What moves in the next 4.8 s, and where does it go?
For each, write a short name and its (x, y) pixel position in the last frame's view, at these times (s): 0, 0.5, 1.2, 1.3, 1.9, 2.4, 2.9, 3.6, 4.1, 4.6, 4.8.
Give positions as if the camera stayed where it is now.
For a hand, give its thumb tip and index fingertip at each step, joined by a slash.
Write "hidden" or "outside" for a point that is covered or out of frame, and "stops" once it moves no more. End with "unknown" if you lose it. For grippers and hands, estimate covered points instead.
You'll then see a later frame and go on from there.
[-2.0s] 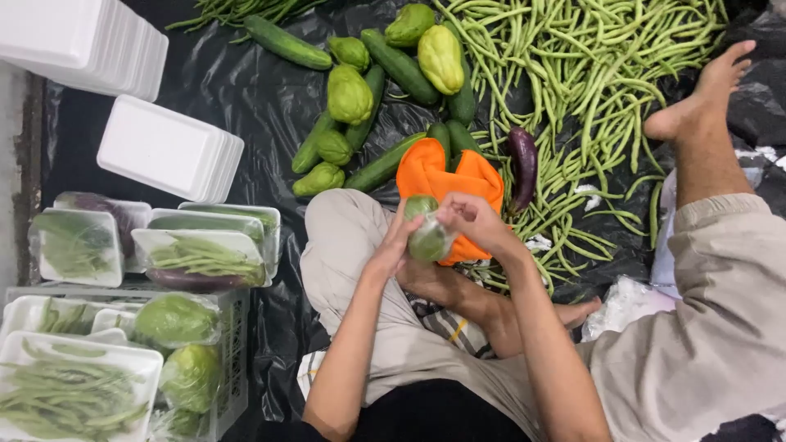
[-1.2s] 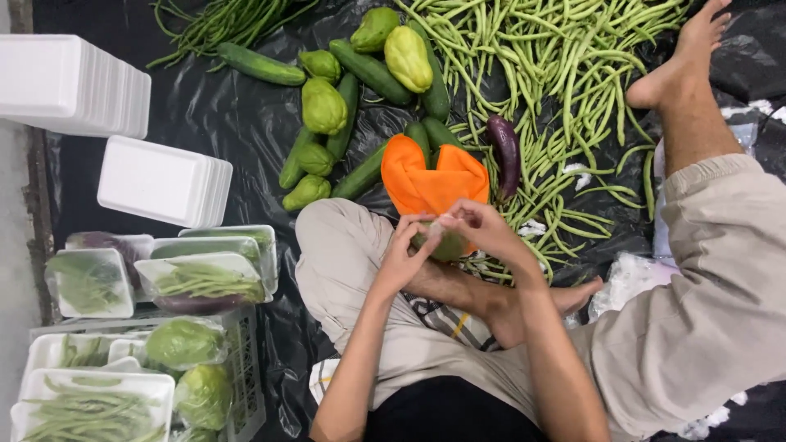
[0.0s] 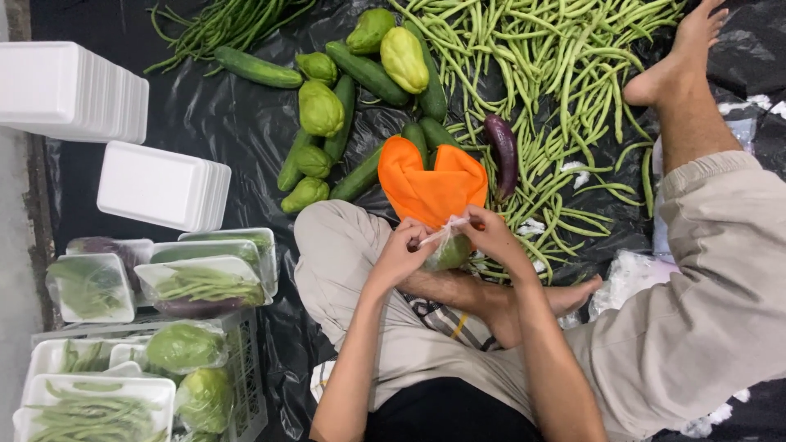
green chayote in clear plastic wrap: (447, 249) (448, 253) (452, 263) (452, 266) (444, 271) (441, 289) (446, 309) (437, 252) (441, 241) (443, 246) (454, 230)
left hand: (436, 243)/(422, 253) (428, 238)/(421, 254) (456, 247)/(451, 261) (456, 245)/(448, 259) (434, 233)/(425, 259) (427, 256)/(433, 262) (436, 281)/(425, 298) (437, 231)/(422, 248) (426, 200)/(412, 236) (430, 204)/(421, 202) (416, 201)/(433, 204)
right hand: (456, 220)/(464, 232) (468, 230)/(473, 239) (453, 238)/(458, 241) (451, 235)/(456, 234) (431, 281)/(444, 246) (443, 250)/(436, 259) (456, 288)/(447, 281) (463, 233)/(437, 221) (456, 209)/(445, 202) (470, 200)/(423, 216) (496, 194)/(452, 202)

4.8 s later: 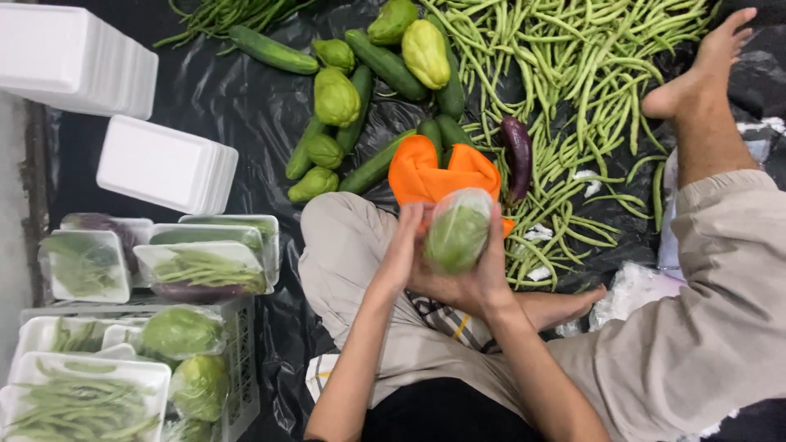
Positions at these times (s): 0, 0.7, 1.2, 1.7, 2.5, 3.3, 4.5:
green chayote in clear plastic wrap: (457, 233) (402, 220) (378, 234) (326, 271) (296, 285) (213, 366) (148, 323)
left hand: (421, 201)/(437, 205) (379, 221)/(403, 224) (326, 266)/(357, 278) (347, 285)/(333, 267) (377, 277)/(365, 256) (375, 258)/(374, 256) (364, 271)/(341, 257)
right hand: (504, 200)/(456, 204) (395, 256)/(425, 202) (414, 249)/(399, 222) (385, 299)/(381, 236) (368, 272)/(354, 228) (300, 340)/(279, 275) (200, 292)/(181, 268)

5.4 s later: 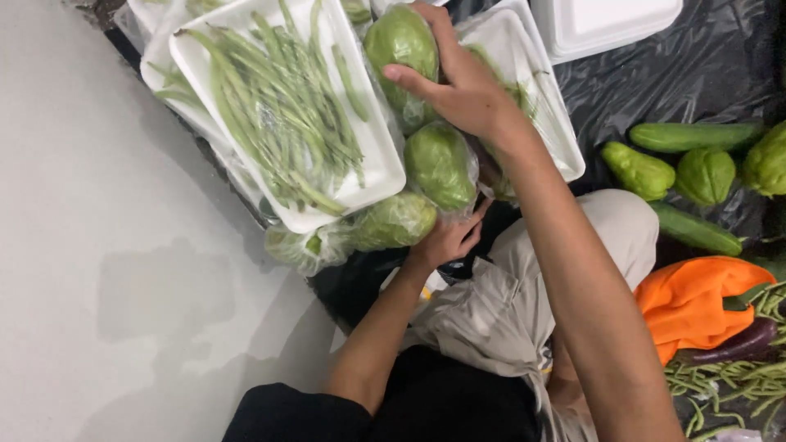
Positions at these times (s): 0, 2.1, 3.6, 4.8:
green chayote in clear plastic wrap: (402, 52) (393, 65) stops
orange cloth: (694, 303) (694, 303) (558, 295) (563, 277)
left hand: (476, 225)/(490, 197) outside/(736, 422) (634, 315)/(607, 301) (659, 320)/(641, 333)
right hand: (390, 76)/(408, 7) outside/(752, 411) (597, 345)/(614, 344) (654, 336)/(641, 325)

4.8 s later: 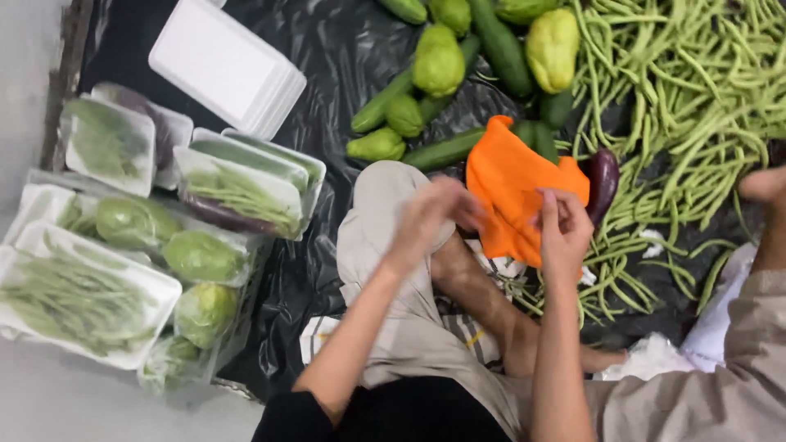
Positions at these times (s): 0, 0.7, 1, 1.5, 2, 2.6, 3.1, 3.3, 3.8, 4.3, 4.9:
orange cloth: (522, 190) (562, 207) stops
short stack of white foam trays: (225, 69) (225, 69) (270, 76) (315, 83) (326, 87) (315, 81) stops
white foam tray: hidden hidden hidden (341, 86) (332, 81) (429, 85) (558, 170) (559, 167) (577, 177) (598, 172) (542, 174)
white foam tray: hidden hidden hidden hidden hidden hidden hidden (556, 161) (573, 173) (522, 196) (655, 180)
left hand: (451, 184)/(475, 200) (255, 67)/(229, 55) unknown
right hand: (545, 193)/(534, 190) (348, 144)/(349, 152) (344, 153)/(353, 159) (354, 121)/(386, 94) (363, 107)/(379, 99) (477, 135)/(488, 112) (546, 252)/(546, 233) (570, 241)/(596, 219) (592, 244)/(620, 223) (561, 245)/(582, 233) (719, 255)/(719, 256)

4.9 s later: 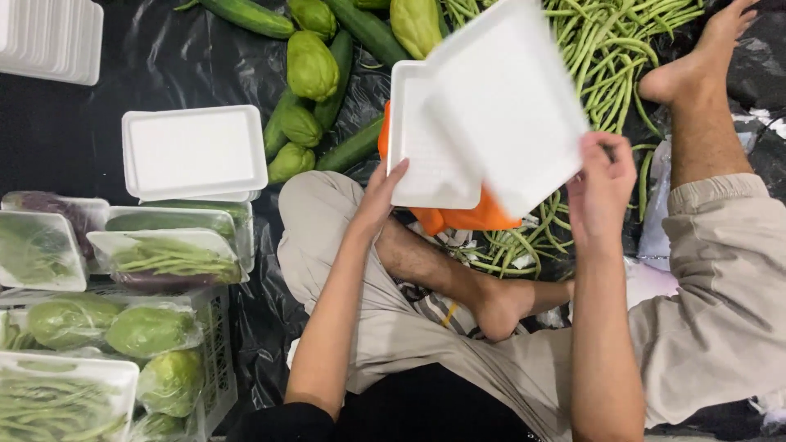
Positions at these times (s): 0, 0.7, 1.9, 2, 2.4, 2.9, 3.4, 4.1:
orange cloth: (461, 216) (461, 216) (467, 191) (469, 210) (580, 177) (541, 201) (428, 205) (406, 187)
white foam tray: (424, 141) (387, 103) (424, 230) (428, 244) (454, 223) (439, 194) (462, 199) (439, 176)
white foam tray: (508, 103) (558, 68) stops
left hand: (402, 163)/(401, 149) (382, 155)/(389, 146) (358, 190)/(402, 191) (368, 178)/(396, 183) (403, 225)/(402, 205) (400, 173)/(387, 157) (406, 211)/(418, 196) (379, 183)/(378, 158)
right hand: (589, 144)/(592, 145) (443, 212)/(469, 170) (479, 193)/(483, 170) (492, 191)/(481, 176) (587, 176)/(575, 159) (583, 198)/(557, 176) (418, 210)/(428, 189) (388, 204)/(392, 178)

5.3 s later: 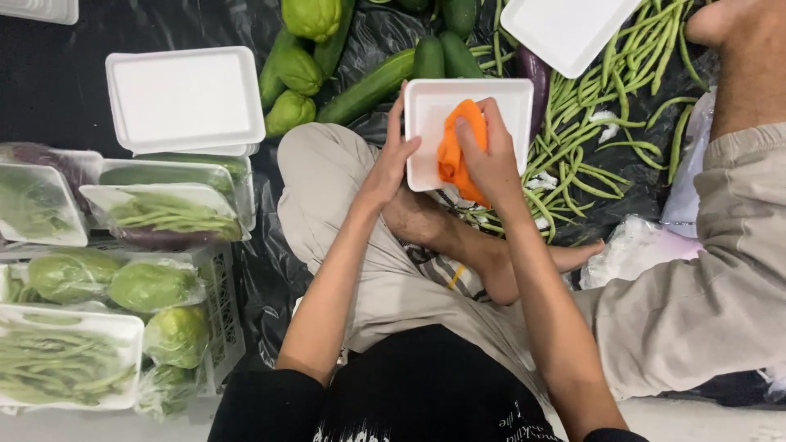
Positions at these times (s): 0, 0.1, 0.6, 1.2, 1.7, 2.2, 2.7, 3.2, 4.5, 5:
orange cloth: (461, 147) (452, 146) (492, 132) (487, 136) (455, 144) (423, 161) (466, 147) (500, 143) (498, 144) (452, 159)
left hand: (422, 141)/(408, 88) (423, 141)/(414, 92) (418, 148)/(412, 103) (416, 145)/(409, 105) (415, 134)/(413, 100) (413, 138)/(413, 105) (412, 135)/(413, 105) (414, 137)/(417, 107) stops
right hand: (462, 126)/(464, 121) (446, 132)/(450, 124) (481, 109)/(494, 102) (484, 120)/(491, 122) (447, 141)/(456, 130) (417, 164)/(427, 145) (456, 134)/(466, 132) (490, 129)/(501, 128) (485, 139)/(499, 126) (446, 152)/(458, 138)

